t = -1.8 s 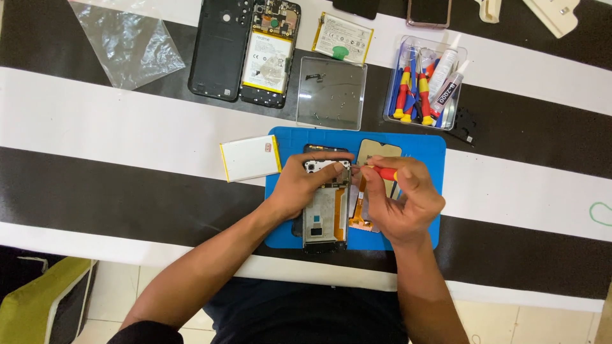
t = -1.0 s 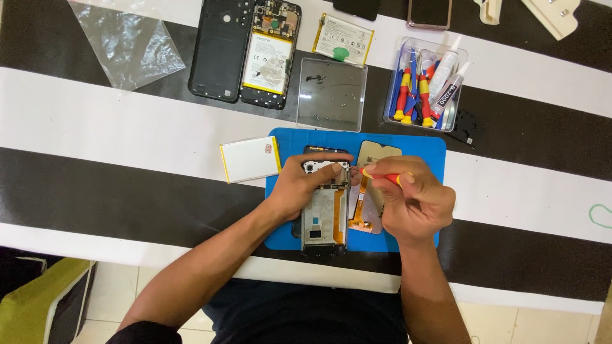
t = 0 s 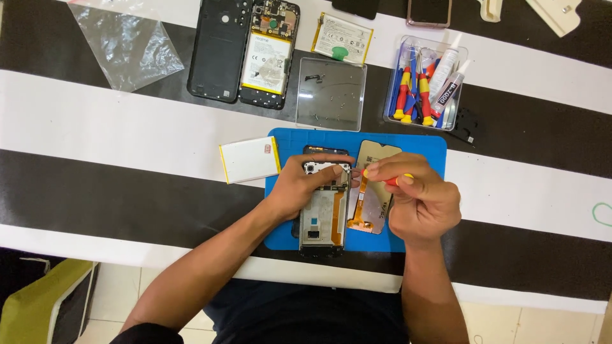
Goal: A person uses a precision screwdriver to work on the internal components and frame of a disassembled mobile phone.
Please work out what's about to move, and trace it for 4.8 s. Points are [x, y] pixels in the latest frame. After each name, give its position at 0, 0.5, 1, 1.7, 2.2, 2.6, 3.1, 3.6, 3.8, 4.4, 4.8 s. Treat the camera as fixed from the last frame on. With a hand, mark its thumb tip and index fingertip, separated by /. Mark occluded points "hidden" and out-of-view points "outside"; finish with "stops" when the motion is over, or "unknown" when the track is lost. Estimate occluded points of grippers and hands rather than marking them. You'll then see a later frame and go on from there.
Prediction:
right hand: [390, 180]/[383, 185] [378, 185]/[388, 188] [371, 195]/[384, 182] [371, 188]/[397, 175] [371, 183]/[388, 169] [381, 175]/[389, 162] [387, 174]/[394, 163] [388, 169]/[400, 160] [372, 175]/[400, 167] [381, 174]/[403, 166] [383, 173]/[410, 169]

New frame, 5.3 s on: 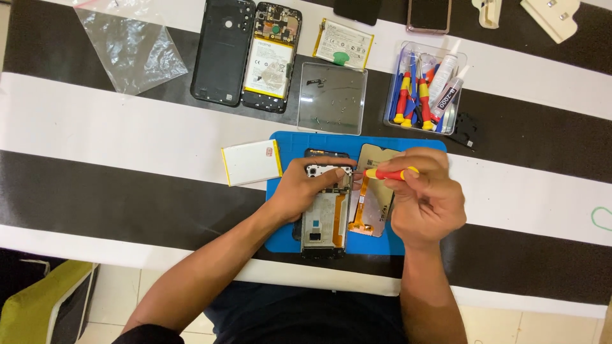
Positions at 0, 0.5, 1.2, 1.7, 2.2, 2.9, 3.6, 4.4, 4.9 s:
left hand: [344, 172]/[356, 161] [342, 171]/[353, 160] [334, 177]/[353, 161] [329, 172]/[354, 160] [334, 172]/[353, 161] [334, 172]/[353, 159] [335, 169]/[356, 159] [327, 172]/[354, 161] [338, 169]/[350, 160]
right hand: [385, 176]/[400, 178] [380, 180]/[399, 174] [394, 181]/[390, 179] [384, 177]/[396, 167] [382, 180]/[385, 171] [365, 179]/[389, 175] [379, 177]/[394, 172] [367, 182]/[400, 164] [370, 178]/[398, 160]

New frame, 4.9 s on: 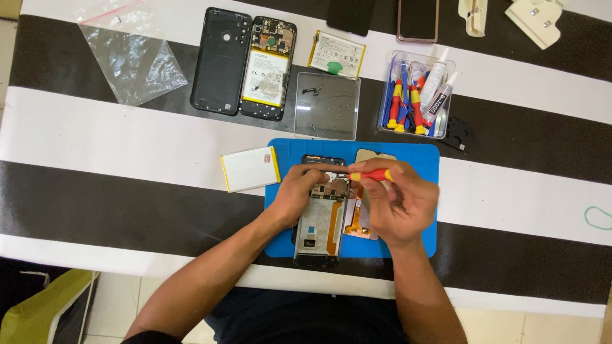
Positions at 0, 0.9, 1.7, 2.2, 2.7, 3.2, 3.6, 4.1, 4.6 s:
red and yellow precision screwdriver: [368, 175] [364, 175] [366, 177] [367, 180] [356, 184] [361, 178] [359, 176] stops
left hand: [335, 174]/[347, 165] [333, 171]/[343, 165] [336, 175]/[346, 167] [331, 176]/[346, 168] [333, 177]/[348, 169] [333, 176]/[349, 169] [332, 176]/[348, 167] [322, 154]/[349, 158] [325, 152]/[351, 158]
right hand: [365, 181]/[391, 163] [359, 180]/[379, 165] [358, 175]/[383, 170] [358, 175]/[384, 175] [356, 183]/[353, 178] [361, 181]/[379, 175] [364, 183]/[373, 174] [353, 187]/[374, 167] [353, 187]/[374, 170]

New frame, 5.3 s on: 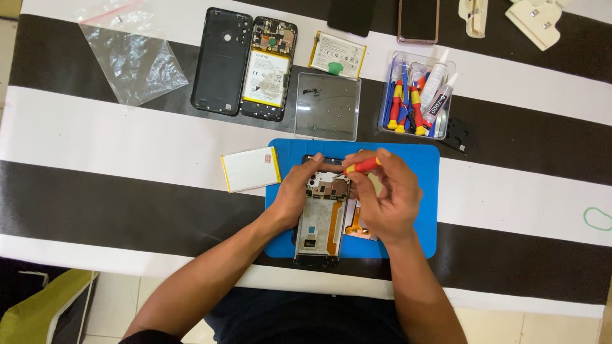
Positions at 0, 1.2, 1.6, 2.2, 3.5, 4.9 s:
red and yellow precision screwdriver: [360, 166] [350, 179] [339, 187] [351, 187] [420, 161] [359, 185]
left hand: [326, 152]/[353, 160] [324, 157]/[340, 160] [312, 163]/[327, 164] [315, 160]/[328, 163] [316, 155]/[350, 166] [316, 154]/[334, 162]
right hand: [356, 173]/[382, 146] [336, 181]/[363, 170] [336, 189]/[336, 185] [349, 187]/[349, 183] [433, 156]/[469, 146] [353, 185]/[355, 175]

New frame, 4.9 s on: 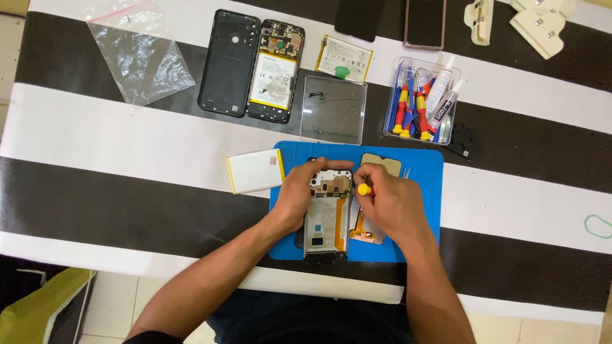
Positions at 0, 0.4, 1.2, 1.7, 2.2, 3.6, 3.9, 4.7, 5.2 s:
red and yellow precision screwdriver: [363, 188] [368, 134] [416, 159] [405, 171] [397, 173] [384, 171] [385, 172] [378, 172] [378, 179]
left hand: [322, 156]/[339, 164] [318, 158]/[349, 157] [320, 157]/[352, 161] [323, 157]/[353, 163] [323, 157]/[354, 163] [314, 152]/[349, 162] [319, 154]/[358, 163] stops
right hand: [358, 188]/[359, 177] [357, 134]/[359, 128] [403, 159]/[392, 137] [397, 168]/[401, 163] [386, 169]/[391, 164] [389, 173]/[417, 164] [394, 172]/[412, 168] [381, 176]/[400, 169] [379, 181]/[394, 178]

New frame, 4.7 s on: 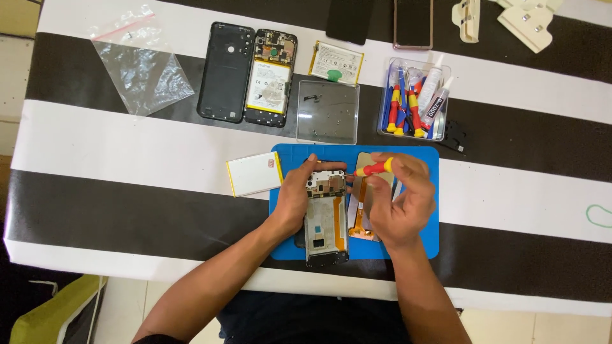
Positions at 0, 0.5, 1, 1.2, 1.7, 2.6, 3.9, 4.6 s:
red and yellow precision screwdriver: [370, 169] [369, 176] [371, 178] [372, 168] [362, 178] [384, 176] [373, 176] [365, 183]
left hand: [314, 153]/[351, 158] [318, 152]/[355, 159] [319, 154]/[350, 157] [317, 156]/[347, 160] [317, 166]/[335, 164] [317, 166]/[346, 162] stops
right hand: [374, 173]/[391, 165] [371, 178]/[384, 174] [377, 179]/[395, 179] [356, 183]/[389, 156] [348, 181]/[392, 161] [387, 178]/[401, 167] [371, 176]/[387, 167] [350, 186]/[384, 173]

